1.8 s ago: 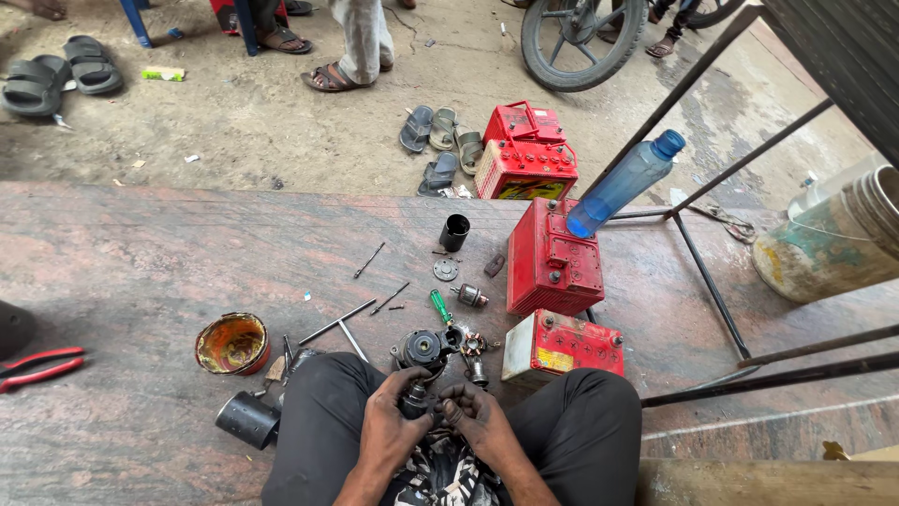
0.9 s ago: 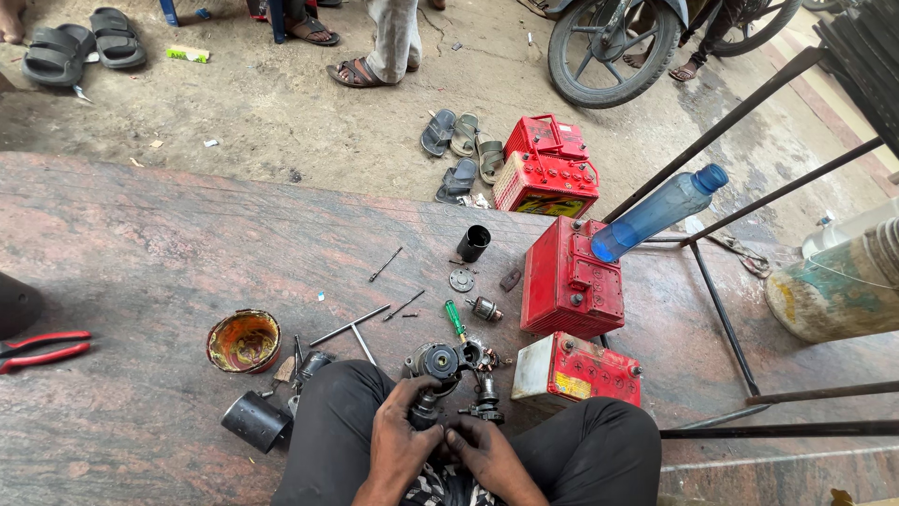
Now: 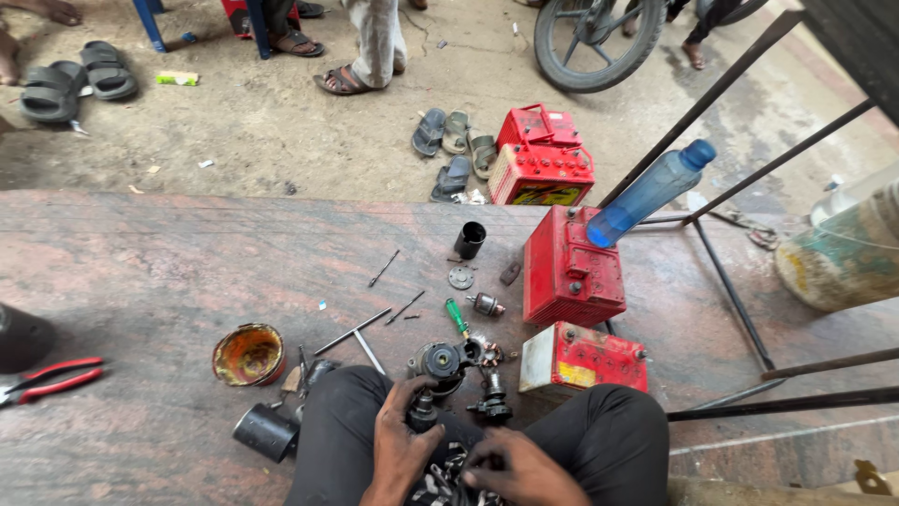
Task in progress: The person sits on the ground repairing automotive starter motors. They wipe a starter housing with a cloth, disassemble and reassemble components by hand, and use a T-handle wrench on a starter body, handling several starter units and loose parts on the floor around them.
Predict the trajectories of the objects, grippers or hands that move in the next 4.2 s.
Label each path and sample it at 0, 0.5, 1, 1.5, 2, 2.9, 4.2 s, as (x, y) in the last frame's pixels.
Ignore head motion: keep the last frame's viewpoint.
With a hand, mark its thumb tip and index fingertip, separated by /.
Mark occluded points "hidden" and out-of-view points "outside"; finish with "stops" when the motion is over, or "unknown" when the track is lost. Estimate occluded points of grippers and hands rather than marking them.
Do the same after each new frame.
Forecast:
black cylindrical starter solenoid: (421, 412) (421, 399) (486, 388) (488, 369) (514, 366) (496, 373) (498, 389)
left hand: (439, 428)/(433, 383) (436, 386)/(433, 369) (491, 368)/(493, 353) (461, 359)/(463, 347) (471, 388)/(471, 379) (475, 382)/(475, 377) (470, 376)/(467, 365)
right hand: (476, 487)/(472, 464) (492, 479)/(479, 456) (510, 384)/(475, 380) (484, 389)/(492, 362) (498, 385)/(519, 343) (507, 391)/(504, 349) (513, 382)/(518, 364)

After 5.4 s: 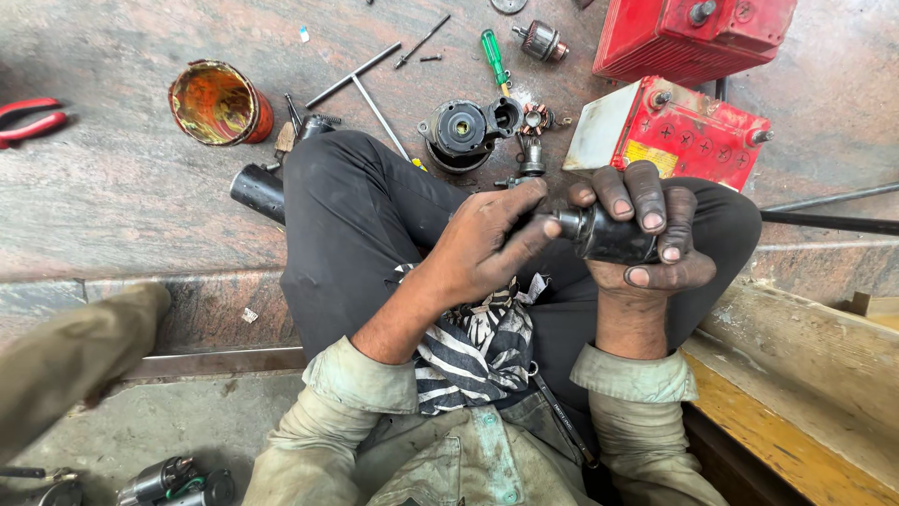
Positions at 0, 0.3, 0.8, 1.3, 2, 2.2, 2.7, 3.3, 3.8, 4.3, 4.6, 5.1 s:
black cylindrical starter solenoid: (612, 233) (610, 235) (613, 229) (576, 191) (562, 180) (563, 172) (547, 169) (536, 162) (572, 154) (553, 84) (535, 92) (496, 115)
left hand: (558, 233)/(553, 205) (568, 239)/(557, 204) (558, 248)/(546, 194) (518, 188)/(520, 180) (504, 173)/(509, 155) (509, 160)/(520, 145) (497, 151)/(503, 140) (495, 144)/(502, 132) (511, 141)/(522, 138) (488, 154)/(456, 87) (471, 153)/(461, 90) (463, 156)/(460, 89)
right hand: (634, 281)/(678, 266) (625, 281)/(677, 267) (641, 268)/(673, 247) (604, 219)/(573, 163) (575, 202)/(558, 156) (566, 195)/(556, 151) (556, 193)/(548, 136) (532, 185)/(524, 133) (564, 153)/(553, 124) (532, 106)/(531, 69) (518, 111)/(519, 82) (481, 140)/(492, 91)

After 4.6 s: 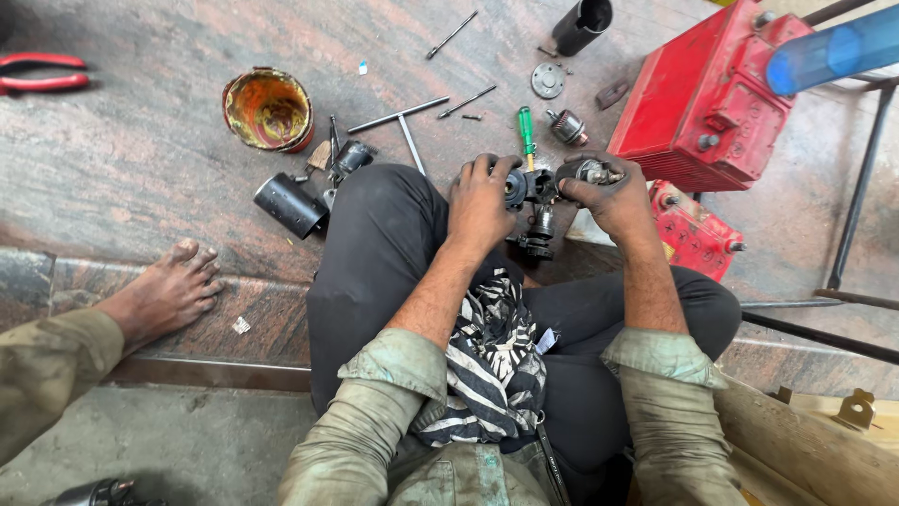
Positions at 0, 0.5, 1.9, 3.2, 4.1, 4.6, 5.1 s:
black cylindrical starter solenoid: (582, 176) (548, 188) (565, 182) hidden hidden hidden (530, 203)
grey metal starter housing: (517, 187) (515, 191) (519, 188) (509, 179) (510, 180) (529, 208) (535, 198)
left hand: (511, 213)/(517, 159) (503, 214)/(517, 158) (512, 215)/(517, 160) (568, 212)/(596, 155) (563, 170)/(552, 161) (545, 190)/(539, 186) (510, 223)/(547, 176)
right hand: (564, 188)/(568, 165) (530, 205)/(549, 167) (542, 195)/(561, 164) (538, 196)/(569, 137) (542, 187)/(563, 152) (520, 209)/(523, 189) (543, 214)/(551, 177)

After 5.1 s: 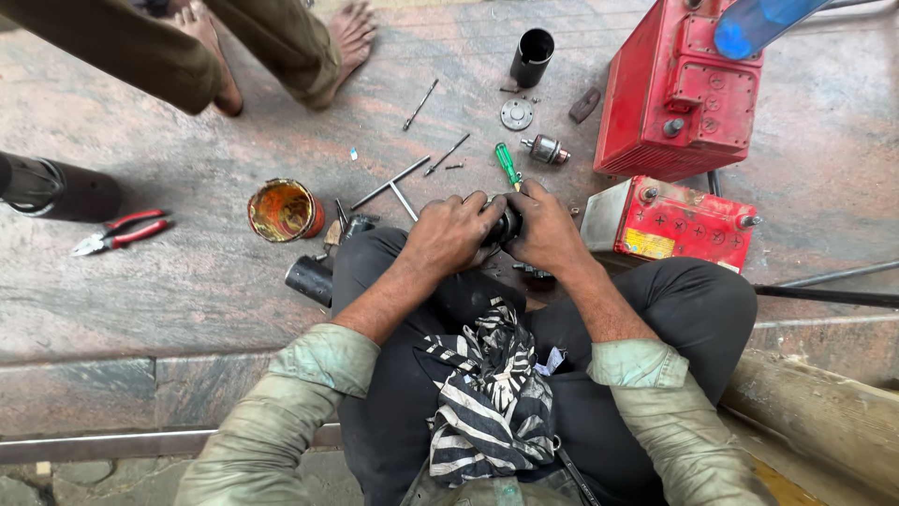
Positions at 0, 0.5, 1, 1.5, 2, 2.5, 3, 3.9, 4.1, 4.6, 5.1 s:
black cylindrical starter solenoid: (492, 229) (464, 236) (458, 232) (456, 226) (454, 227) (456, 231) (450, 230) (449, 230) (450, 230) (454, 236) (455, 239)
grey metal starter housing: (504, 222) (481, 227) (483, 224) (476, 214) (474, 213) (481, 218) stops
small dark screw: (508, 90) (508, 90) (508, 90) hidden hidden hidden (481, 208) (482, 218) stops
left hand: (481, 251)/(498, 201) (470, 261)/(466, 207) (481, 253)/(464, 212) (475, 246)/(461, 208) (475, 246)/(462, 208) (473, 246)/(458, 210) (471, 247)/(454, 188) (474, 256)/(453, 189) (475, 252)/(455, 193) (483, 250)/(459, 210) (483, 249)/(457, 216)
right hand: (508, 236)/(504, 201) (490, 243)/(480, 209) (509, 201)/(503, 181) (500, 76)/(497, 73) (496, 85)/(502, 69) (500, 199)/(496, 191) (490, 205)/(488, 192) (488, 218)/(485, 208) (489, 222)/(489, 217) stops

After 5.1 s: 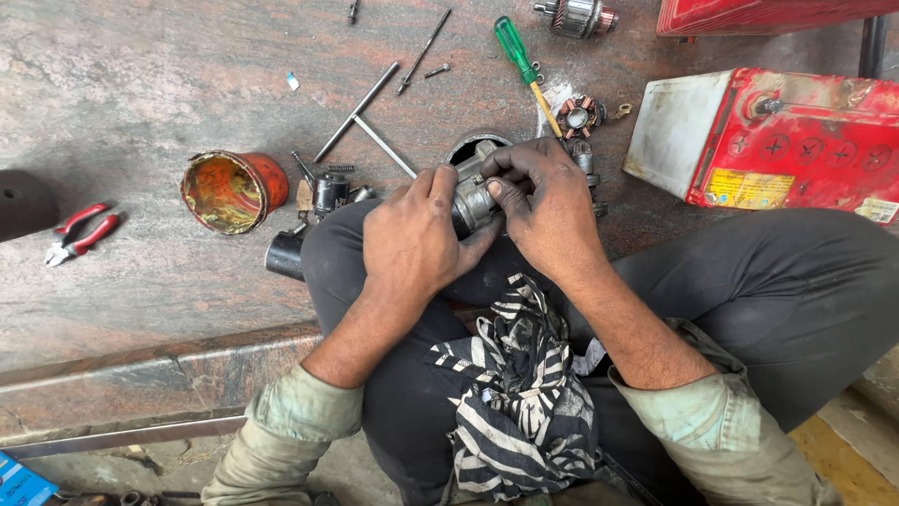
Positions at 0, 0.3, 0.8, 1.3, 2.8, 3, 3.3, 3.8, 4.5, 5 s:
black cylindrical starter solenoid: (449, 218) (455, 215) (464, 197) (460, 196) hidden hidden hidden hidden hidden hidden
grey metal starter housing: (480, 183) (480, 189) (484, 175) (486, 182) (488, 167) (488, 156) (482, 156) (466, 168) (475, 182) (484, 180)
left hand: (492, 225)/(448, 184) (490, 232)/(452, 186) (491, 224)/(453, 167) (490, 219)/(448, 172) (490, 207)/(449, 157) (490, 201)/(451, 156) (494, 190)/(448, 157) (468, 212)/(449, 162) (495, 212)/(443, 163) (500, 213)/(452, 163)
right hand: (492, 188)/(490, 169) (486, 177)/(486, 156) (504, 164)/(479, 132) (484, 160)/(485, 146) (488, 144)/(504, 126) (489, 119)/(497, 99) (483, 120)/(477, 111) (432, 116)/(442, 101) (462, 147)/(458, 110) (480, 151)/(472, 124)

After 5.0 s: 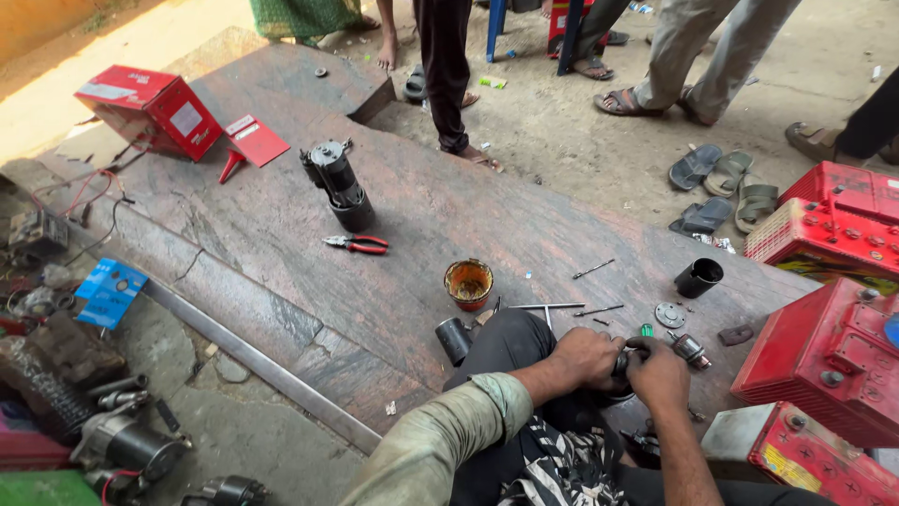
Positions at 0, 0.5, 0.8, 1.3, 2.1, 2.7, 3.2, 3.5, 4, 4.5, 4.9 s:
left hand: (628, 386)/(616, 345) (629, 379)/(613, 347) (631, 382)/(611, 347) (636, 386)/(613, 344) (631, 386)/(617, 346) (627, 388)/(616, 345) (636, 385)/(613, 343) (634, 386)/(611, 344) (619, 391)/(612, 339) (606, 393)/(598, 356) (614, 392)/(607, 353)
right hand: (632, 352)/(633, 340) (630, 355)/(633, 346) (629, 354)/(634, 344) (626, 356)/(631, 344) (634, 352)/(631, 339) (634, 348)/(640, 346) (632, 339)/(644, 346) (635, 351)/(641, 350) (632, 378)/(637, 369) (635, 375)/(637, 359) (631, 377)/(637, 370)

